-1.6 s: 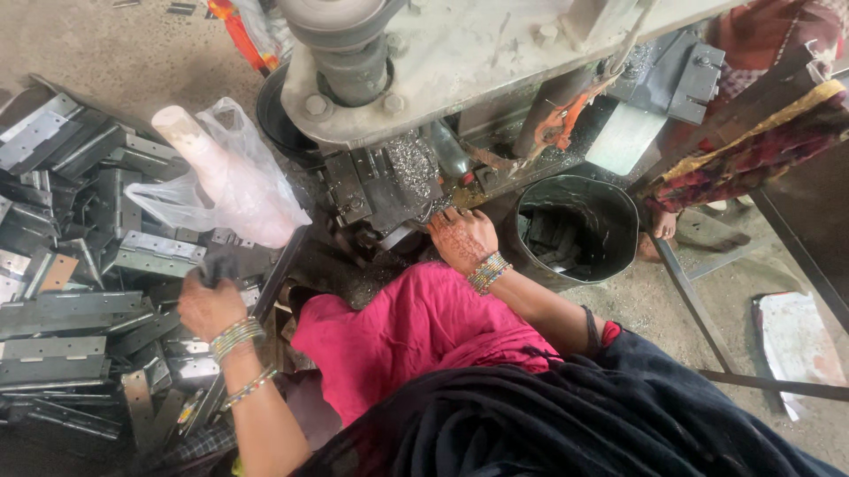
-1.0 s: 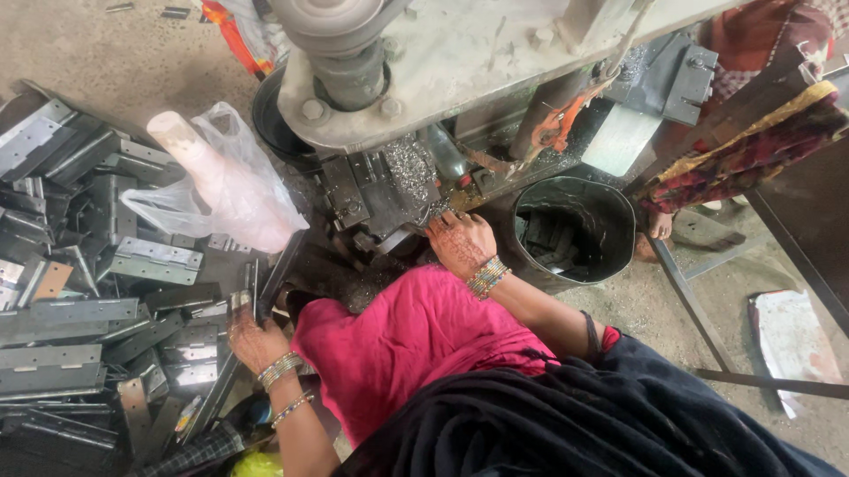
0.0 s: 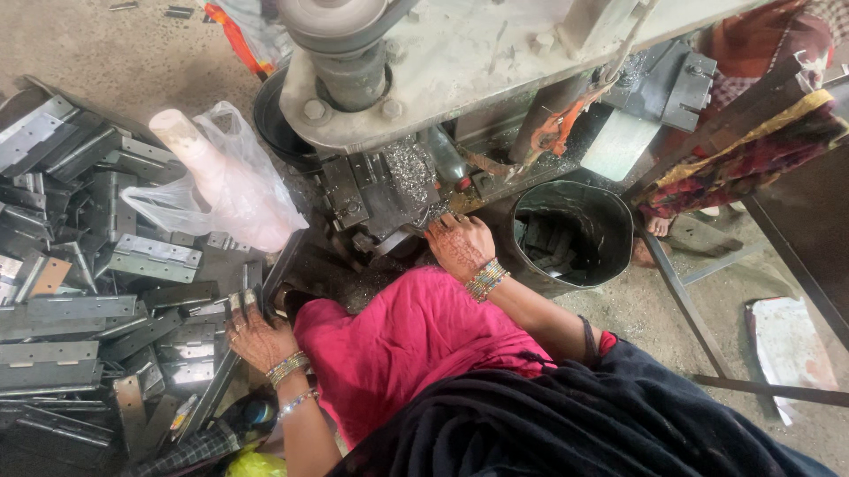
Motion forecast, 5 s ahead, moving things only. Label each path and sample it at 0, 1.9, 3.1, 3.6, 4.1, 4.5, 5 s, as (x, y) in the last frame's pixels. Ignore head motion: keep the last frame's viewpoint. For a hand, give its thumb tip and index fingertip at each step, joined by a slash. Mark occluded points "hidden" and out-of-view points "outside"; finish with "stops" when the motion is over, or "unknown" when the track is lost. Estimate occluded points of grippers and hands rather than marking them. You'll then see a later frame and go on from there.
steel hinge with drilled holes: (245, 281) (250, 288) hidden (280, 280) (295, 285) (288, 291) (350, 297)
left hand: (271, 319)/(249, 301) (283, 295)/(260, 284) unknown
right hand: (429, 235)/(434, 228) (527, 246)/(537, 209) outside (805, 187)/(796, 178) outside (534, 256)/(545, 259) (514, 302)/(488, 296)

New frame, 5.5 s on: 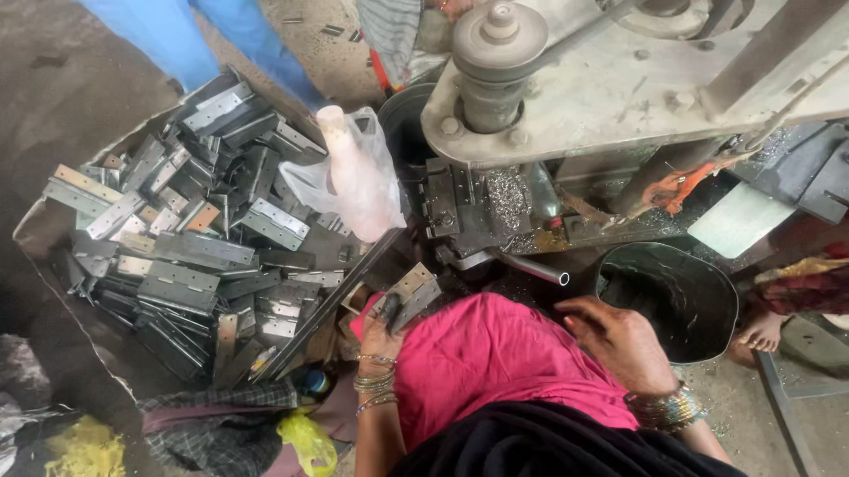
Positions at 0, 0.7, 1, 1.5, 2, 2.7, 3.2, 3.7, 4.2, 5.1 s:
left hand: (385, 310)/(391, 296) (388, 310)/(392, 299) (393, 308)/(397, 298) (406, 316)/(409, 302) (386, 322)/(393, 306) (386, 319)/(394, 303) (391, 311)/(390, 296) (381, 317)/(392, 299) (387, 313)/(394, 295) (383, 316)/(387, 300)
right hand: (572, 323)/(564, 304) (545, 339)/(535, 318) (544, 337)/(537, 318) outside (840, 301)/outside (521, 294)/(524, 266) (499, 293)/(495, 265) (463, 290)/(498, 228) (482, 318)/(487, 250) (505, 287)/(530, 243)

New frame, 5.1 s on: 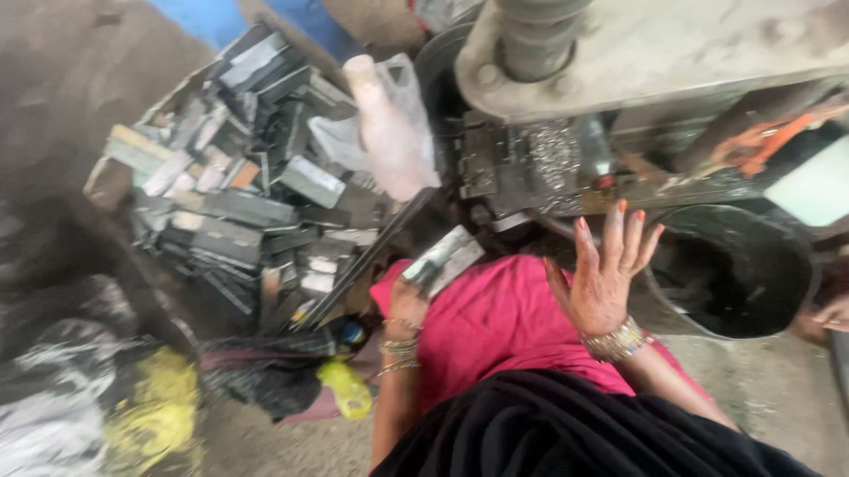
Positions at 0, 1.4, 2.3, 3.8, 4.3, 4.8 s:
right hand: (543, 257)/(573, 212) (573, 238)/(564, 225) (572, 247)/(566, 234) (581, 249)/(595, 212) (573, 290)/(574, 254) (584, 288)/(583, 248)

